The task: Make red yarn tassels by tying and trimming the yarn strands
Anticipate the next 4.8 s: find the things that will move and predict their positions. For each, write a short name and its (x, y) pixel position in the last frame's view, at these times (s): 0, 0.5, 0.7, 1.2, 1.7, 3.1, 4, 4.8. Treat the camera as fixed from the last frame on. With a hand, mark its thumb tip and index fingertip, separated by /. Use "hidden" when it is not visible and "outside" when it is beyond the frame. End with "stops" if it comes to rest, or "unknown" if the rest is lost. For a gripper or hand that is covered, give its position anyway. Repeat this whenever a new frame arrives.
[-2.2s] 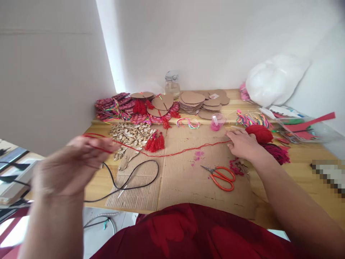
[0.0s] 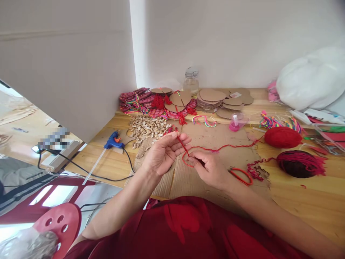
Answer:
red yarn bundle (tassel): (180, 139) (181, 137) (184, 149) (200, 156) (195, 154) (201, 155) (192, 141) (209, 158)
long red yarn strand: (218, 149) (220, 147) (228, 146) (249, 146) (242, 145) (250, 142) (236, 146) (222, 148)
left hand: (177, 134)/(179, 135) (184, 136)/(182, 137) (191, 145)/(189, 145) (201, 159)/(200, 160) (195, 148)/(195, 150) (203, 155)/(201, 156) (193, 137)/(192, 139) (216, 154)/(211, 156)
right hand: (189, 158)/(190, 165) (192, 160)/(198, 170) (198, 158)/(201, 167) (204, 147)/(205, 157) (200, 148)/(200, 156) (205, 145)/(207, 154) (200, 159)/(203, 167) (227, 145)/(221, 144)

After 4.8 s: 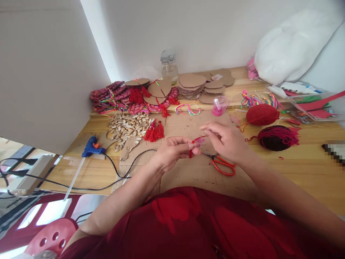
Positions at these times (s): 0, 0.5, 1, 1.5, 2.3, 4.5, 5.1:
orange-handled scissors: (219, 163) (218, 161) (220, 165) (218, 164) (214, 159) (221, 172) (221, 172)
long red yarn strand: (204, 137) (217, 134) (218, 135) (220, 137) (220, 137) (230, 137) (230, 137)
left hand: (197, 144)/(194, 146) (194, 141)/(192, 143) (197, 144)/(194, 145) (198, 147)/(197, 147) (199, 148)/(198, 147) (194, 136)/(191, 130) (183, 136)/(178, 131)
right hand: (209, 133)/(203, 133) (220, 164)/(221, 163) (219, 166)/(223, 166) (209, 168)/(223, 171) (206, 167)/(215, 169) unknown

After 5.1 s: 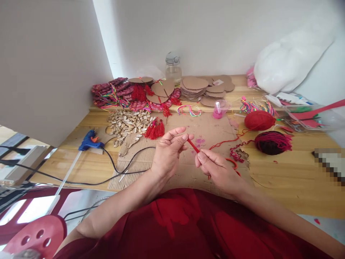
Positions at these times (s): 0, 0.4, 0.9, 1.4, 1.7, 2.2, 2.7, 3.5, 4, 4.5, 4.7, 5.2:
red yarn bundle (tassel): (193, 145) (195, 155) (199, 152) (204, 149) (200, 137) (192, 135) (192, 137) (189, 139) (193, 138) (191, 137) (193, 135) (188, 136)
left hand: (186, 133)/(182, 129) (196, 149)/(199, 141) (201, 157)/(205, 160) (201, 152)/(200, 157) (200, 134)/(199, 140) (192, 129)/(193, 128) (194, 127)/(195, 129) (191, 127)/(193, 129) (198, 131)/(197, 133) (192, 129)/(194, 132) (195, 135)/(194, 132) (187, 133)/(188, 128)
right hand: (198, 153)/(198, 167) (194, 156)/(196, 168) (196, 160)/(199, 171) (209, 144)/(210, 158) (204, 138)/(204, 149) (197, 144)/(195, 151) (194, 139)/(191, 143) (192, 142)/(190, 147) (188, 144)/(187, 140) (189, 142)/(189, 151) (189, 141)/(190, 151) (194, 146)/(191, 152)

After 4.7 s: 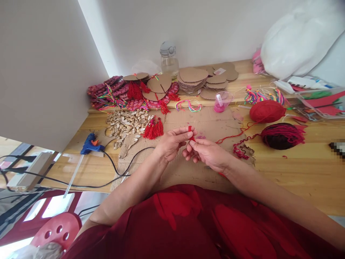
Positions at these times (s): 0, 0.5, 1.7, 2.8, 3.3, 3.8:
left hand: (193, 133)/(193, 130) (186, 132)/(186, 126) (193, 132)/(191, 127) (195, 131)/(191, 131) (193, 130)/(190, 131) (194, 132)/(193, 134)
right hand: (186, 141)/(189, 151) (193, 146)/(190, 152) (191, 140)/(192, 151) (189, 139)/(190, 152) unknown

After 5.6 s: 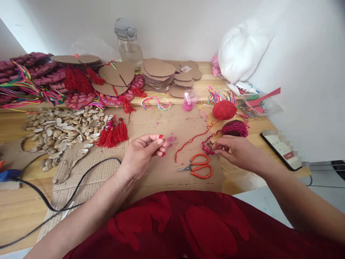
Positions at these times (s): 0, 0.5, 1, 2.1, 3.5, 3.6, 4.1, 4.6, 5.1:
red yarn bundle (tassel): (161, 138) (164, 141) (168, 144) stops
thin gold thread: (211, 148) (216, 146) (218, 145) (176, 147) (169, 144) (169, 145) (171, 146) (169, 145) (170, 143)
left hand: (167, 141)/(164, 142) (170, 144)/(167, 144) (173, 145)/(171, 147) (172, 145)/(171, 147) (172, 148)/(169, 149) (173, 150)/(170, 150) (172, 151)/(170, 151) (166, 148)/(168, 146) (169, 147)/(169, 146)
right hand: (216, 150)/(215, 152) (220, 148)/(220, 148) (219, 144)/(222, 145) (179, 147)/(177, 146) (173, 148)/(167, 143) (172, 146)/(168, 145) (172, 146)/(173, 149) (169, 144)/(170, 143) (170, 141)/(172, 143)

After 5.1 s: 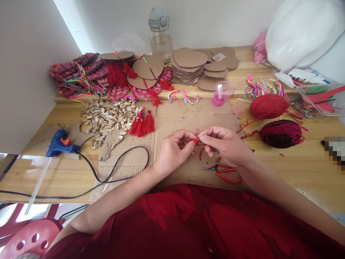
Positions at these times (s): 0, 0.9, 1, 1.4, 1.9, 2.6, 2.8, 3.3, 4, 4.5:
red yarn bundle (tassel): (195, 142) (198, 145) (198, 145) (197, 144) (200, 147) (202, 150) (207, 151) (204, 148) (202, 150) (199, 146)
thin gold thread: (198, 139) (200, 139) (201, 138) (200, 140) (202, 139) (204, 144) (209, 143) (208, 140) (209, 138) (201, 147)
left hand: (196, 143)/(196, 142) (204, 149)/(200, 143) (204, 147)/(201, 143) (202, 143)/(201, 144) (205, 145)/(203, 145) (207, 153)/(205, 155) (215, 156)/(207, 159) (209, 148)/(207, 148) (206, 150)/(204, 152) (203, 145)/(201, 148)
right hand: (199, 137)/(200, 140) (199, 135)/(200, 139) (201, 132)/(204, 138) (199, 134)/(202, 139) (204, 127)/(206, 135) (206, 134)/(208, 140) (210, 133)/(212, 138) (211, 128)/(213, 134) (214, 123)/(217, 128) (200, 156)/(196, 157)

